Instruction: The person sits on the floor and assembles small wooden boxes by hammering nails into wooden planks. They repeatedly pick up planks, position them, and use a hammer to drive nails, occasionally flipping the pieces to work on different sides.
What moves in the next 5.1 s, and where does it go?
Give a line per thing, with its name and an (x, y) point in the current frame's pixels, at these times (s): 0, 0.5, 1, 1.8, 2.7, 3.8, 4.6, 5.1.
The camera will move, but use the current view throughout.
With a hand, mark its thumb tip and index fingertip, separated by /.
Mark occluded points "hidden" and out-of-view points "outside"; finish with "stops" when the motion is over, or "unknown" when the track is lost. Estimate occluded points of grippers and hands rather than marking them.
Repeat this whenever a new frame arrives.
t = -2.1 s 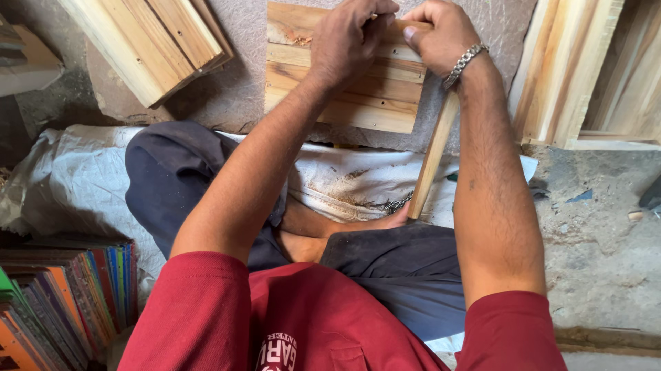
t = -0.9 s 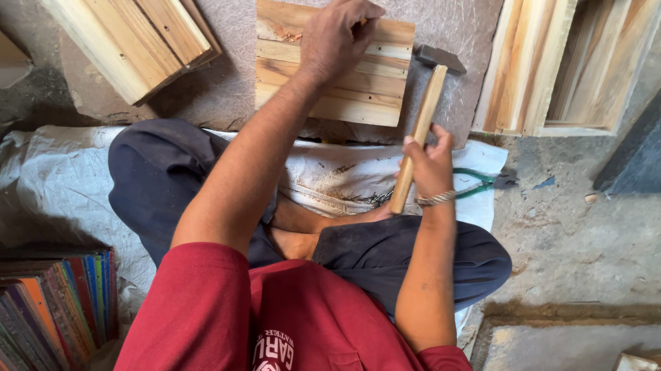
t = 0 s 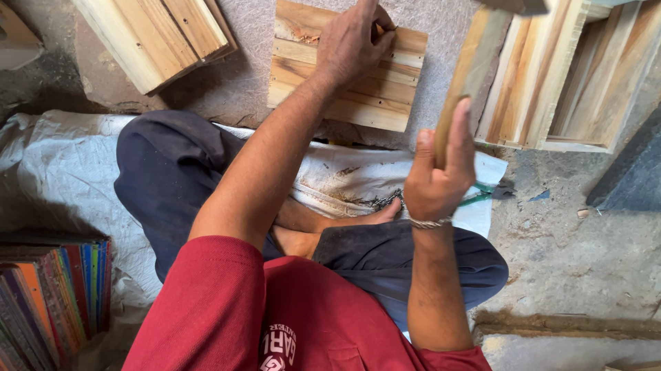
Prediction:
hammer with wooden handle: (470, 67) (566, 61) (624, 196) (462, 113) (438, 140) (447, 114) stops
small wooden box with striped base: (347, 68) (352, 70) (348, 75) (347, 75) (359, 69) (359, 69) (359, 69) (359, 43)
small wooden-handled tool: (378, 31) (377, 21) (375, 11) (372, 15) hidden hidden hidden hidden
small metal nail: hidden hidden hidden hidden hidden (365, 169) (360, 147) hidden
left hand: (390, 33)/(381, 13) (380, 28)/outside (374, 26)/outside (376, 28)/outside (397, 212)/(399, 201) (363, 174)/(361, 176) (345, 135)/(345, 132) outside
right hand: (423, 130)/(461, 98) (466, 135)/(521, 114) (439, 147)/(490, 119) (428, 163)/(460, 155) (430, 160)/(451, 136) (371, 171)/(369, 169) (371, 161)/(370, 159) (370, 52)/(374, 52)

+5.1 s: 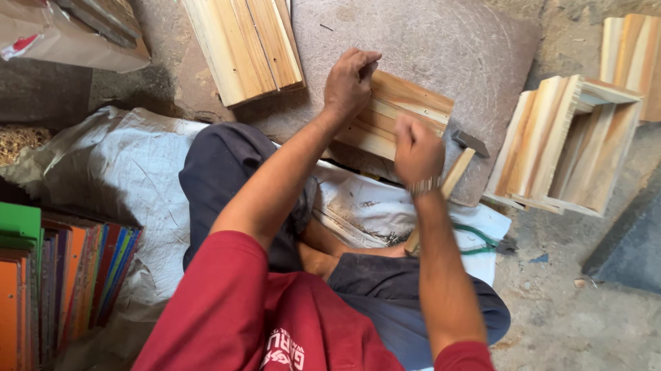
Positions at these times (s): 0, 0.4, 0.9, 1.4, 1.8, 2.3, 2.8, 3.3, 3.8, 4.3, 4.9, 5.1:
hammer with wooden handle: (451, 180) (451, 180) (451, 180) (453, 192) (404, 139) (417, 102) (448, 89) (470, 76) (406, 145) (440, 222) (430, 117) (391, 124)
small wooden box with striped base: (390, 116) (394, 122) (394, 120) (396, 126) (393, 129) (394, 125) (395, 130) (395, 124) (402, 124) (390, 156) (386, 127) (387, 132)
left hand: (375, 63)/(378, 59) (371, 61)/(376, 55) (369, 63)/(373, 59) (373, 75)/(380, 68) (374, 79)/(373, 45) (373, 80)/(362, 35) (368, 79)/(355, 33) (357, 79)/(354, 41) (361, 67)/(357, 43) (354, 123)/(330, 105) (355, 117)/(336, 98) (356, 116)/(335, 95)
right hand: (400, 124)/(402, 125) (381, 77)/(378, 72) (435, 159)/(459, 144) (446, 208)/(445, 204) (395, 187)/(423, 155) (399, 164)/(422, 131) (423, 161)/(450, 134) (431, 162)/(477, 126) (388, 201)/(409, 175) (415, 248)/(442, 233) (405, 184)/(431, 158) (385, 171)/(406, 141)

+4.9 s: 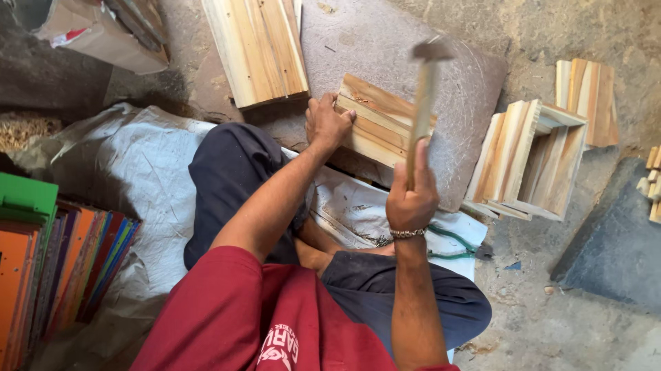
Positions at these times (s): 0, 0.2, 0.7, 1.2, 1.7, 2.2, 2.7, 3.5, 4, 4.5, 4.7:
hammer with wooden handle: (421, 111) (386, 117) (436, 206) (430, 212) (439, 211) (434, 204) (412, 210) (412, 190) stops
small wooden box with striped base: (382, 122) (383, 126) (387, 138) (399, 146) (394, 149) hidden hidden hidden hidden hidden hidden
wooden panel with holes and dark seam: (260, 46) (260, 46) (260, 46) (260, 46) (260, 46) (260, 46) (261, 57) (269, 45) (266, 39) (286, 58) (305, 76)
left hand: (355, 113)/(337, 95) (355, 112)/(337, 93) (359, 122)/(343, 109) (378, 130)/(380, 133) (375, 188)/(390, 179) (454, 102)/(498, 48) (290, 107)/(258, 58) (275, 78)/(239, 54) (264, 72)/(221, 54) (270, 77)/(246, 61) (281, 92)/(263, 70)
right hand: (400, 165)/(424, 142) (382, 156)/(402, 128) (410, 227)/(439, 212) (405, 232)/(431, 217) (412, 230)/(436, 214) (402, 226)/(427, 212) (394, 222)/(416, 209) (505, 186)/(546, 177) (308, 106)/(324, 81) (303, 101)/(319, 93) (309, 117)/(331, 114)

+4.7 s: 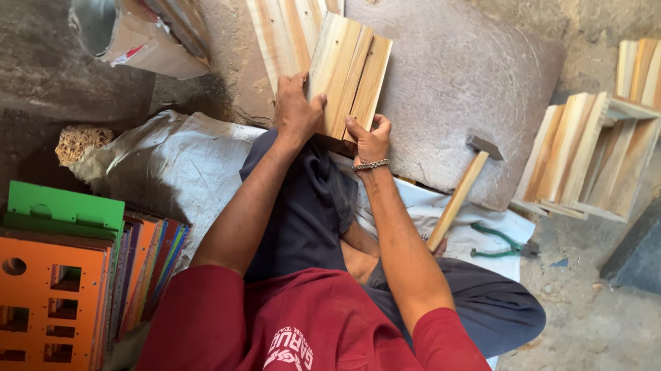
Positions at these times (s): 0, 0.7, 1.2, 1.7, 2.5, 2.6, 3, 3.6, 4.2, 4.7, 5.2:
hammer with wooden handle: (460, 196) (460, 196) (460, 196) (472, 181) (512, 141) (530, 136) (520, 139) (495, 146) (479, 187) (449, 207) (450, 187)
wooden panel with holes and dark seam: (348, 79) (418, 111) (435, 122) (444, 118) (433, 118) (439, 117) (438, 117) (432, 116) (432, 117) (433, 112) (425, 147)
left hand: (323, 97)/(305, 74) (408, 164)/(402, 143) (416, 99)/(424, 96) (410, 95)/(421, 94) (403, 95)/(409, 93) (405, 95)/(409, 94) (404, 97)/(408, 96) (405, 96)/(409, 95) (401, 99)/(411, 95) (406, 154)/(406, 139) (393, 187)/(396, 167)
right hand: (349, 121)/(370, 117) (453, 147)/(472, 122) (472, 146)/(482, 102) (452, 192)/(450, 192) (475, 199)/(507, 170) (478, 194)/(514, 169) (473, 194)/(503, 165) (467, 199)/(494, 171) (451, 212)/(485, 192) (434, 217)/(453, 207) (451, 231)/(461, 208)

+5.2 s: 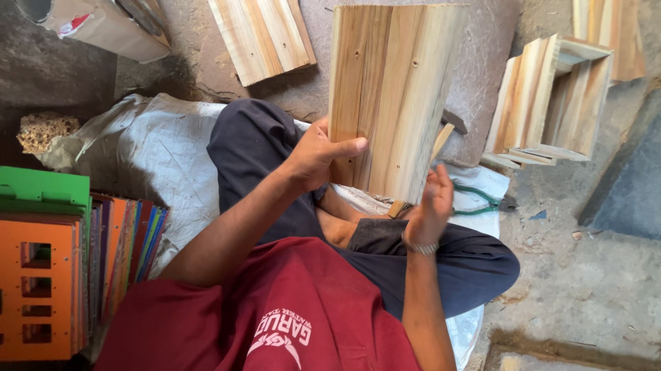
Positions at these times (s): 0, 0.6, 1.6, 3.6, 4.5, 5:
wooden panel with holes and dark seam: (393, 101) (311, 128) (284, 158) hidden (385, 55) (376, 52)
small wooden-handled tool: hidden (390, 120) (341, 160) hidden hidden hidden
left hand: (359, 142)/(363, 123) (326, 104)/(379, 99) (308, 142)/(337, 144) unknown
right hand: (428, 184)/(439, 162) (325, 221)/(313, 213) (519, 135)/(557, 122) (429, 127)/(450, 114) (408, 100)/(430, 73) (396, 106)/(421, 83)

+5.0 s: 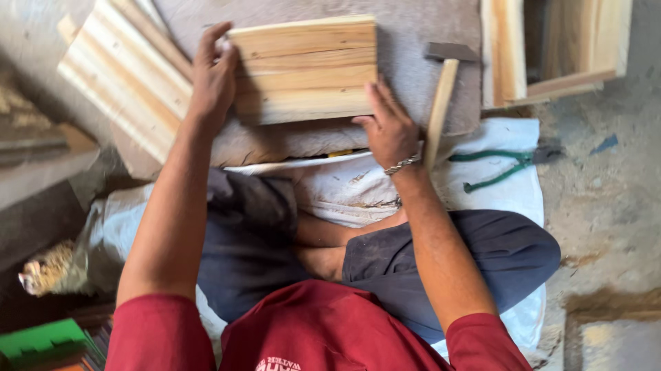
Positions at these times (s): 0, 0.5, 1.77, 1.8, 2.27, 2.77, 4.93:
wooden panel with holes and dark seam: (303, 70) (309, 69) (311, 73) (311, 72) (320, 69) (320, 70) (321, 77)
left hand: (231, 47)/(229, 26) (234, 49)/(233, 30) (245, 79)/(247, 80) (246, 79)/(248, 80) (258, 73)/(259, 74) (259, 74)/(259, 79) unknown
right hand: (355, 118)/(370, 83) (358, 119)/(376, 83) (352, 110)/(385, 73) (352, 109)/(386, 72) (358, 104)/(391, 74) (356, 105)/(390, 75) (361, 116)/(385, 84)

